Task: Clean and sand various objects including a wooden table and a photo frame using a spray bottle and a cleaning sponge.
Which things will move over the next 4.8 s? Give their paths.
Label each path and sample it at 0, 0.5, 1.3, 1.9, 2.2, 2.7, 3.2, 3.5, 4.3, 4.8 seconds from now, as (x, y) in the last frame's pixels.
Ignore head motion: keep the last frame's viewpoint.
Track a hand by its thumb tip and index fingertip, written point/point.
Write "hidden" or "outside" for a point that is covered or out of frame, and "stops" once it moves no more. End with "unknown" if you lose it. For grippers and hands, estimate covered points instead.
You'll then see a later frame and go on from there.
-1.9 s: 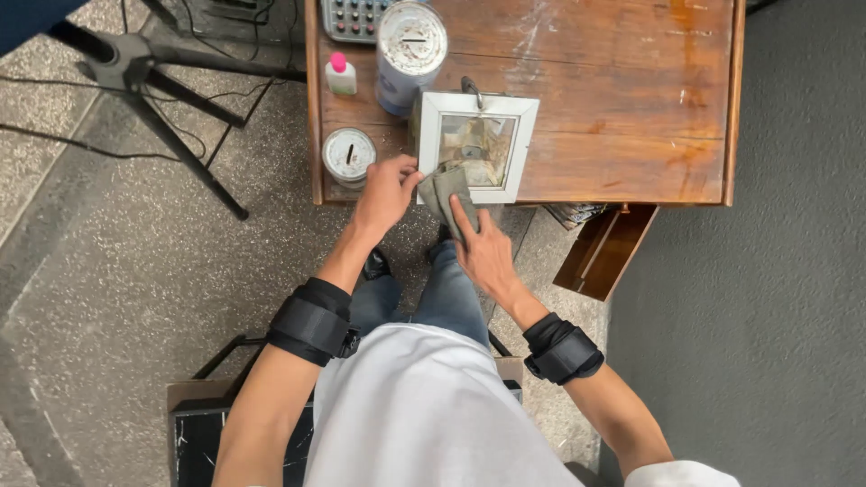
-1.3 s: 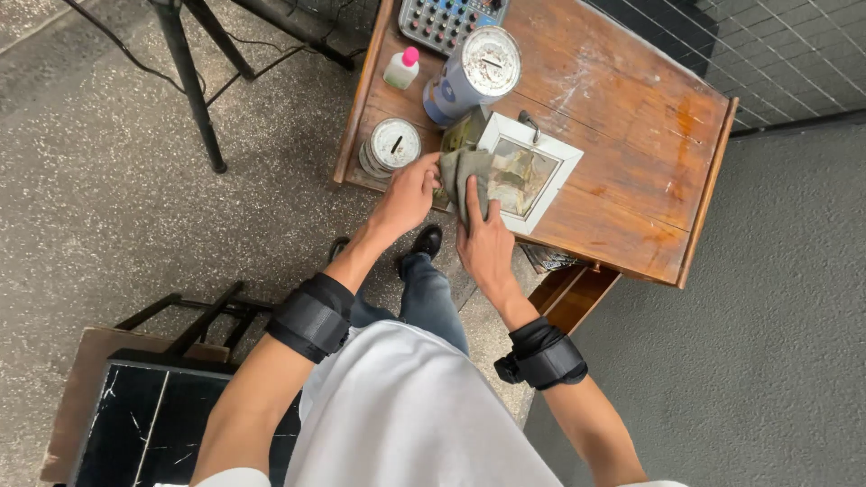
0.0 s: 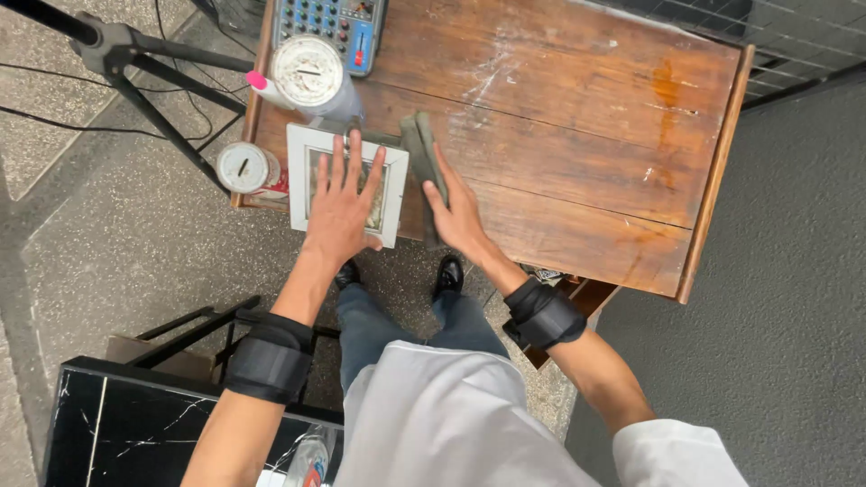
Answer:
white-framed glass donation box: (349, 183) (349, 183) (349, 183) (349, 183) (349, 183) (349, 183) (349, 183) (349, 183) (364, 192) (479, 199)
folded gray cleaning cloth: (424, 165) (408, 183) (411, 166) (412, 178) (406, 210) (409, 206) (413, 192) (429, 199) (435, 186) (571, 191)
left hand: (378, 248)/(378, 145) (384, 240)/(393, 142) (384, 240)/(392, 142) (384, 239)/(393, 143) (383, 238)/(393, 143) (384, 238)/(394, 145) (387, 240)/(396, 147) (389, 242)/(395, 147) (302, 175)/(298, 162) (424, 181)/(423, 163)
right hand: (429, 183)/(440, 142) (405, 201)/(412, 169) (409, 171)/(416, 148) (411, 176)/(416, 156) (405, 214)/(410, 192) (411, 204)/(414, 188) (415, 183)/(415, 170) (431, 199)/(438, 187) (441, 175)/(442, 167) (583, 182)/(573, 179)

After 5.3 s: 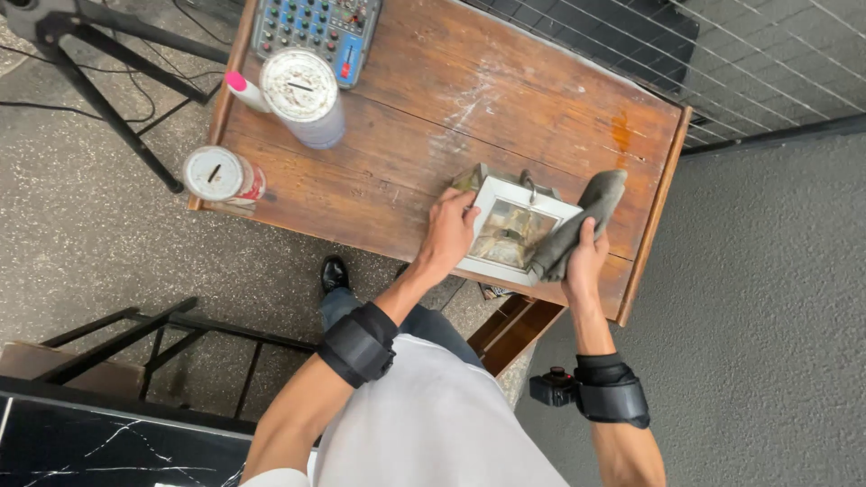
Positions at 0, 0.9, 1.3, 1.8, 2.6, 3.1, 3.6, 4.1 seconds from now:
white-framed glass donation box: (511, 226) (494, 219) stops
folded gray cleaning cloth: (579, 225) (399, 208) (464, 187) (459, 204) (445, 217) (469, 189) (421, 232) (448, 263)
left hand: (476, 212)/(475, 199) (390, 194)/(380, 161) (455, 201)/(461, 167) (460, 201)/(456, 188) (452, 194)/(450, 180) (461, 187)/(457, 169) (420, 219)/(413, 210) (437, 248)/(427, 238)
right hand: (592, 223)/(581, 219) (399, 261)/(417, 199) (525, 220)/(561, 193) (529, 214)/(554, 194) (529, 211)/(556, 191) (526, 211)/(550, 190) (539, 205)/(559, 170) (514, 210)/(536, 168)

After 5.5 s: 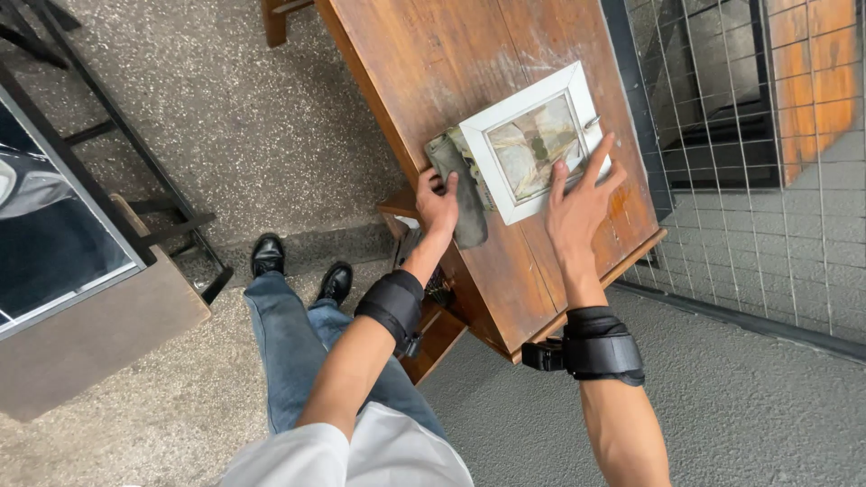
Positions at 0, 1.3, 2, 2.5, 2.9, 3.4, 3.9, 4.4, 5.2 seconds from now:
folded gray cleaning cloth: (460, 192) (537, 170) (652, 112) (626, 108) (631, 186) (607, 140) (593, 129) (577, 122) (536, 93)
left hand: (456, 174)/(442, 167) (529, 183)/(542, 161) (642, 101)/(664, 83) (638, 101)/(669, 81) (605, 103)/(565, 103) (584, 129)/(571, 118) (587, 127)/(604, 102) (589, 125)/(610, 104) (587, 128)/(592, 111)
right hand: (560, 164)/(616, 134) (582, 174)/(646, 144) (587, 178)/(641, 150) (622, 124)/(643, 112) (652, 201)/(631, 204) (619, 192)/(616, 170) (605, 194)/(599, 146) (592, 192)/(589, 144) (552, 156)/(540, 115)

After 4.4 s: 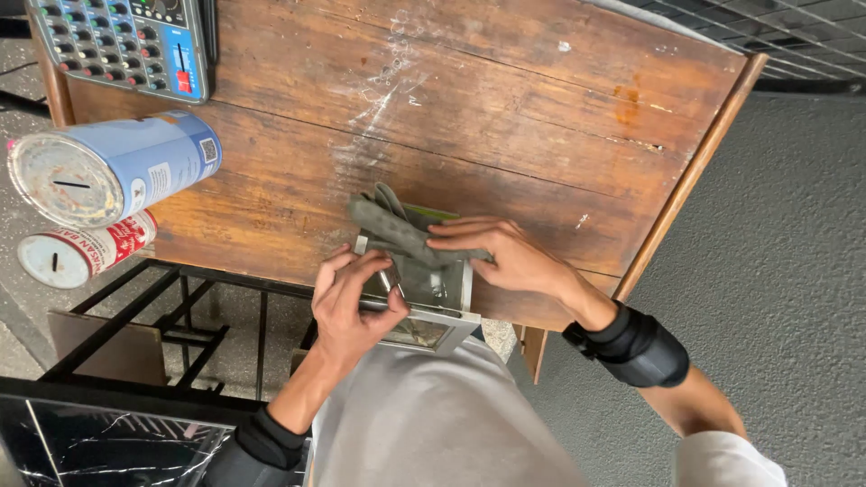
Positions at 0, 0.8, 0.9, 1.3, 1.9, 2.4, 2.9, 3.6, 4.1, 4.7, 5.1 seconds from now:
white-framed glass donation box: (417, 281) (417, 281) (417, 281) (417, 281) (417, 281) (417, 281) (417, 281) (415, 278) (488, 254) (764, 74) (765, 67)
folded gray cleaning cloth: (403, 230) (366, 193) (369, 193) (444, 218) (429, 279) (458, 284) (448, 340) (458, 356) (539, 335) (774, 188) (764, 171)
left hand: (392, 285)/(383, 263) (391, 290)/(381, 271) (391, 291)/(381, 273) (394, 293)/(385, 274) (369, 263)/(369, 237) (362, 282)/(356, 240) (362, 276)/(354, 254) (362, 282)/(356, 264) (427, 249)/(417, 231) (682, 57)/(674, 33) (690, 47)/(681, 22)
right hand: (484, 265)/(430, 247) (438, 219)/(386, 213) (441, 221)/(387, 214) (510, 263)/(460, 239) (455, 347)/(439, 311) (431, 338)/(437, 316) (460, 389)/(464, 366) (468, 319)/(481, 304) (552, 297)/(563, 282) (827, 128)/(838, 118) (818, 109)/(830, 100)

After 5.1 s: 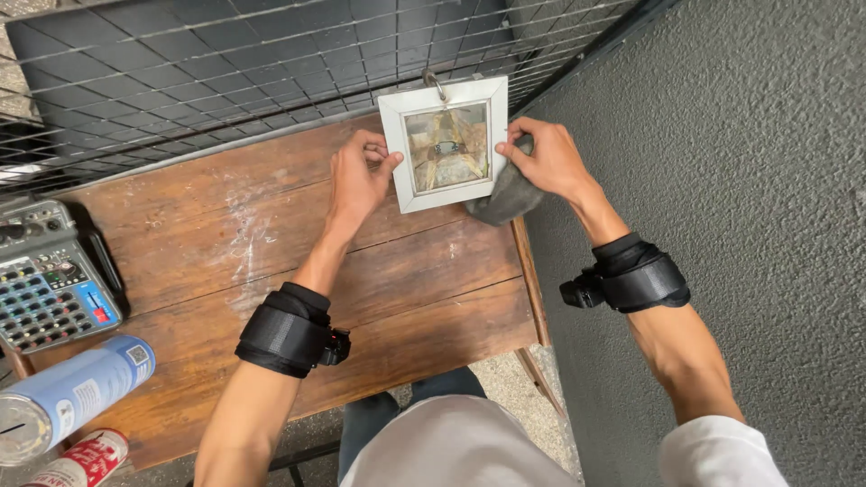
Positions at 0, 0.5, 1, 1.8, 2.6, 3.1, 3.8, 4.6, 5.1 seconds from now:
white-framed glass donation box: (445, 145) (448, 141) (446, 148) (408, 182) stops
folded gray cleaning cloth: (507, 193) (510, 188) (505, 199) (378, 368) outside outside outside outside outside
red and white coin donation can: (81, 464) (81, 464) (81, 464) (81, 464) outside outside outside outside outside
left hand: (400, 155)/(385, 147) (403, 156)/(387, 149) (401, 160)/(387, 149) (175, 484)/(163, 473) outside outside outside outside outside
right hand: (498, 148)/(508, 137) (501, 144)/(511, 133) (501, 158)/(509, 145) (384, 376)/(383, 348) outside outside outside outside outside

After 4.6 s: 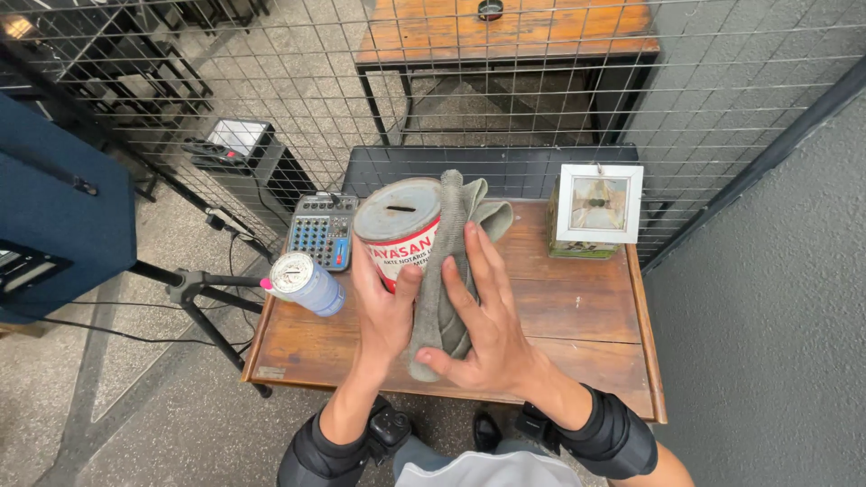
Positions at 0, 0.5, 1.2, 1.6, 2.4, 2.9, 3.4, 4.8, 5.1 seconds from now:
folded gray cleaning cloth: (451, 271) (439, 295) (438, 266) (434, 264) (432, 264) (424, 287) (436, 304) (419, 313) (431, 306)
red and white coin donation can: (403, 243) (397, 261) (413, 255) (405, 268) (413, 272) (387, 264) (405, 270) (389, 270) (405, 292)
left hand: (421, 265)/(381, 208) (358, 248)/(367, 197) (363, 250)/(352, 205) (383, 267)/(371, 194) (383, 293)/(377, 221) (378, 303)/(365, 236) (374, 298)/(359, 228) (351, 277)/(319, 218) (349, 303)/(364, 244)
right hand: (417, 354)/(447, 259) (417, 359)/(446, 268) (413, 339)/(438, 247) (415, 334)/(438, 234) (426, 331)/(435, 226) (413, 353)/(411, 271) (435, 355)/(445, 258) (406, 375)/(415, 296) (425, 367)/(436, 268)

